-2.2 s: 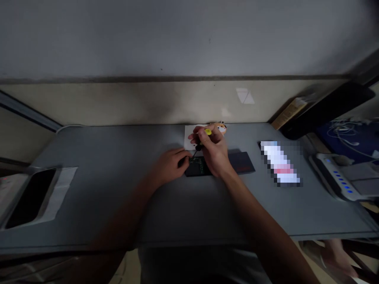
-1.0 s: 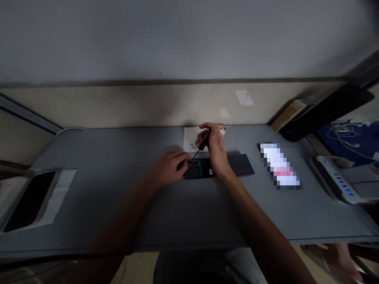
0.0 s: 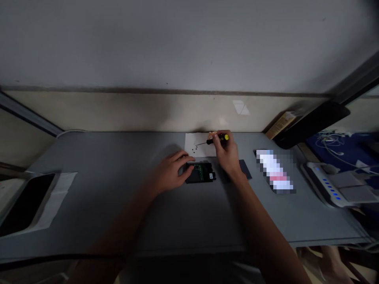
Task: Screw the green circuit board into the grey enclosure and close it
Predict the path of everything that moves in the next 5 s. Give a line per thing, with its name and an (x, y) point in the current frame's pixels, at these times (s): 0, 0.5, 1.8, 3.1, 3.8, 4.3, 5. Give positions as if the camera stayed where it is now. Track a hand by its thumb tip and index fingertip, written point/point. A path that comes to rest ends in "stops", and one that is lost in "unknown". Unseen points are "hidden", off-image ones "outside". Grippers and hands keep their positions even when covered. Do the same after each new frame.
black and yellow screwdriver: (213, 140) (236, 169) (220, 172) (222, 144) (228, 142) (228, 150) (225, 153)
grey enclosure base with green circuit board: (200, 173) (199, 172) (205, 176) (211, 166) stops
grey enclosure lid: (243, 170) (231, 171) (204, 172) (214, 159) hidden hidden hidden
left hand: (190, 165)/(195, 162) (190, 185)/(193, 160) (197, 184)/(196, 162) (197, 167)/(200, 164) (198, 159)/(196, 162) (190, 163)/(192, 159) (194, 165)/(197, 165)
right hand: (212, 135)/(214, 136) (231, 171)/(228, 160) (217, 169)/(216, 162) (229, 134)/(220, 143) (238, 131)/(227, 140) (236, 134)/(229, 145) (232, 137)/(226, 147)

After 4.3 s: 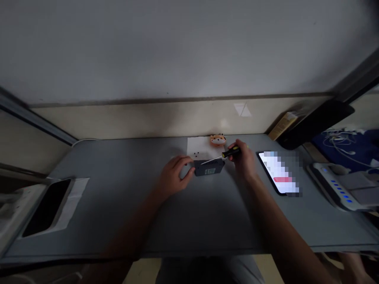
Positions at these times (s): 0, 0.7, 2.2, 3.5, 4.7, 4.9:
black and yellow screwdriver: (228, 154) (226, 156) (237, 154) (218, 151) (234, 147) (235, 148)
left hand: (191, 167)/(193, 163) (195, 169)/(198, 169) (205, 169)/(208, 170) (206, 177)/(218, 173) (199, 168)/(197, 167) (203, 183)/(204, 165)
right hand: (235, 137)/(229, 149) (231, 140)/(227, 150) (247, 136)/(240, 149) (223, 142)/(218, 149) (244, 136)/(235, 145) (247, 136)/(238, 145)

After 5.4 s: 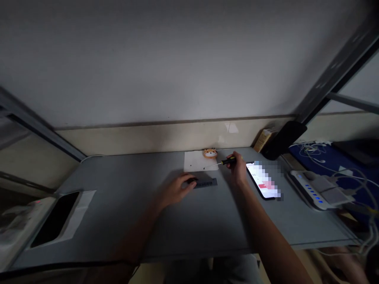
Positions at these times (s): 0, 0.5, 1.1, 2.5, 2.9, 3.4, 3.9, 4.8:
black and yellow screwdriver: (227, 162) (216, 165) hidden (215, 165) (213, 165) (214, 166) (209, 162) (211, 164)
left hand: (196, 182)/(198, 182) (186, 171)/(195, 173) (187, 176)/(194, 176) (184, 176)/(193, 175) (184, 176)/(193, 175) (184, 176)/(193, 176) (185, 177)/(193, 178) (194, 181)/(194, 176)
right hand: (233, 149)/(229, 157) (220, 152)/(216, 162) unknown

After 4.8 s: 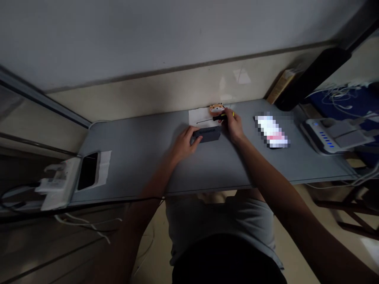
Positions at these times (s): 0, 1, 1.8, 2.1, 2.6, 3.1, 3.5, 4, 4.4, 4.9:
black and yellow screwdriver: (218, 118) (236, 115) (234, 117) (234, 117) (238, 114) (237, 115) (237, 115) (238, 114) (237, 114) (248, 111)
left hand: (200, 137)/(200, 132) (198, 138)/(205, 132) (203, 137)/(212, 131) (203, 137)/(212, 127) (202, 138)/(211, 130) (189, 129)/(197, 128) (192, 130)/(197, 132) (192, 131)/(197, 133) (192, 129)/(195, 131) (201, 135)/(201, 129)
right hand: (224, 103)/(220, 115) (243, 99)/(241, 109) (241, 103)/(239, 110) (241, 104)/(240, 110) (245, 103)/(244, 108) (244, 103)/(243, 109) (244, 102)/(243, 109) (246, 101)/(245, 108) (245, 101)/(245, 107) (258, 94)/(257, 104)

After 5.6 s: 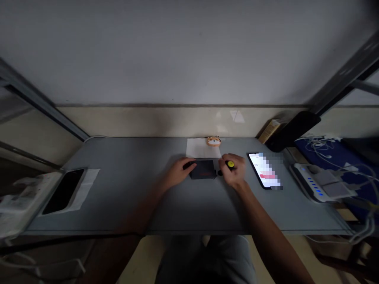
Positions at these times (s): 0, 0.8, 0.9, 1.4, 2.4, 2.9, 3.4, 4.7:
black and yellow screwdriver: (223, 170) (222, 171) (220, 171) (207, 177) (220, 166) (227, 159) (230, 158) (216, 162)
grey enclosure base with green circuit board: (203, 171) (202, 172) (202, 172) (200, 172) (203, 172) (202, 172) (202, 172) (188, 174)
grey enclosure lid: (203, 169) (202, 169) (202, 169) (200, 169) (203, 169) (202, 169) (202, 169) (188, 172)
left hand: (195, 164)/(198, 162) (193, 163)/(197, 163) (193, 163)/(197, 163) (190, 163)/(197, 164) (201, 175)/(201, 174) (192, 156)/(194, 158) (196, 149)/(194, 150) (187, 160)/(195, 163)
right hand: (216, 158)/(225, 172) (219, 160)/(224, 173) (218, 160)/(222, 173) (206, 168)/(208, 181) (226, 152)/(220, 164) (237, 147)/(229, 155) (242, 146)/(232, 154) (220, 153)/(218, 162)

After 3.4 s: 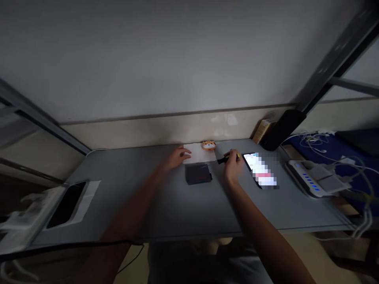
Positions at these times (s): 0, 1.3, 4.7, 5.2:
black and yellow screwdriver: (223, 160) (209, 165) (230, 157) (230, 157)
grey enclosure base with green circuit board: (198, 175) (184, 179) (201, 185) (201, 185)
grey enclosure lid: (198, 173) (184, 177) (201, 183) (201, 183)
left hand: (191, 154)/(190, 155) (183, 165)/(191, 168) unknown
right hand: (233, 147)/(225, 156) (211, 156)/(211, 165) (239, 148)/(232, 153) (240, 147)/(233, 153)

